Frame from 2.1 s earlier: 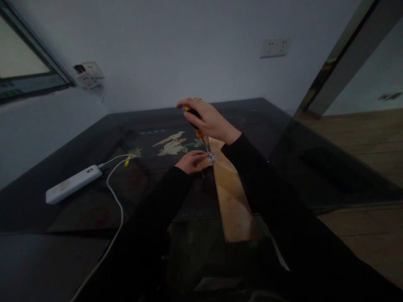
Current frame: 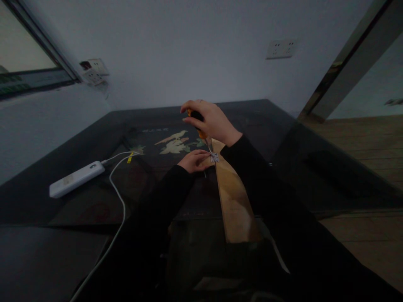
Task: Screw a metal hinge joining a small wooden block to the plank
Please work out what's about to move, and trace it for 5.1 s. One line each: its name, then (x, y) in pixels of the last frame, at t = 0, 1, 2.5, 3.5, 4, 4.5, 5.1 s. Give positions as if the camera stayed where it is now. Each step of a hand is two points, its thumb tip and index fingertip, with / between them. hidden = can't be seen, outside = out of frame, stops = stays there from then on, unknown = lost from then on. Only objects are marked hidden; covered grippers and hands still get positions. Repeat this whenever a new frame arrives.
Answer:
right hand: (185, 120)/(181, 114) (184, 113)/(184, 110) (186, 114)/(176, 109) (187, 114)/(177, 110) (187, 113)/(178, 111) (189, 111)/(179, 109) (190, 111)/(182, 111)

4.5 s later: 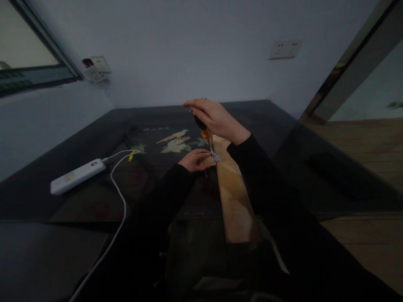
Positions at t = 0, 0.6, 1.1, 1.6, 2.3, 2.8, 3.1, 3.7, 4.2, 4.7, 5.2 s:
right hand: (192, 109)/(182, 108) (193, 110)/(185, 109) (191, 116)/(182, 108) (192, 119)/(182, 111) (186, 115)/(183, 109) (189, 111)/(185, 108) (188, 116)/(187, 109) (187, 120)/(187, 111) (179, 122)/(180, 116) (177, 125)/(178, 118) (177, 126)/(179, 119)

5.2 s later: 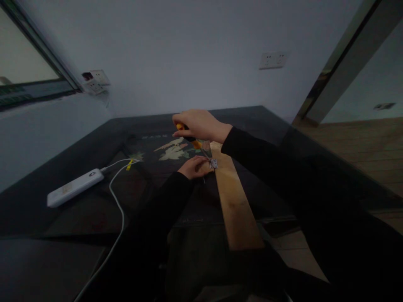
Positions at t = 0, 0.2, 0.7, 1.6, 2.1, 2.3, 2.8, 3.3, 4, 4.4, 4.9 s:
yellow and black screwdriver: (195, 143) (194, 144) (196, 142) (198, 140) (222, 125) (239, 134) (242, 139) stops
small metal screw: (204, 180) (204, 180) (204, 180) (204, 180) (204, 180) (204, 180) (207, 169) (211, 157) (212, 164) stops
left hand: (207, 173)/(209, 161) (207, 174)/(209, 161) (207, 174)/(210, 162) (203, 175)/(211, 162) (205, 175)/(211, 160) (201, 171)/(207, 165) (204, 183)/(206, 182) (209, 162)/(211, 158) (211, 166)/(212, 164) stops
right hand: (175, 135)/(177, 128) (178, 136)/(171, 133) (180, 135)/(178, 125) (183, 132)/(180, 121) (226, 110)/(226, 101) (256, 121)/(255, 120) (261, 128)/(259, 130) stops

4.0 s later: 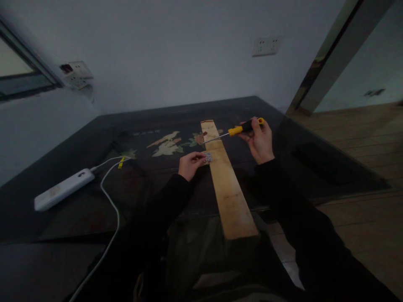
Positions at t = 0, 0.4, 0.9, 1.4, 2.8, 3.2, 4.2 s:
yellow and black screwdriver: (236, 131) (236, 131) (236, 130) (235, 130) (219, 137) (192, 144) (189, 144)
left hand: (205, 159)/(205, 157) (205, 160)/(206, 158) (206, 160)/(207, 158) (207, 161)/(209, 160) (208, 161)/(206, 160) (207, 161)/(206, 160) (205, 168)/(206, 153)
right hand: (255, 118)/(253, 121) (254, 118)/(253, 121) (254, 118)/(253, 121) (254, 118)/(252, 121) (221, 128)/(221, 117) (180, 138)/(174, 135) (175, 140)/(174, 140)

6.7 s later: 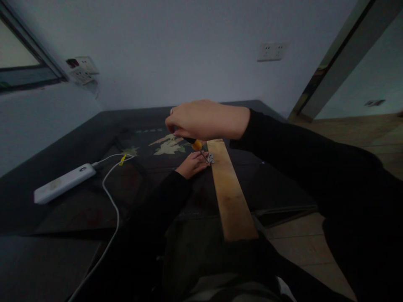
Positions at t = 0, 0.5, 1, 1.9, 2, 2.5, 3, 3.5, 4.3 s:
right hand: (176, 135)/(175, 132) (181, 130)/(171, 135) (181, 139)/(175, 141) (176, 137)/(179, 132) (180, 138)/(180, 136) (182, 140)/(179, 136) (168, 144)/(169, 136) (170, 141)/(172, 131) (178, 135)/(173, 129)

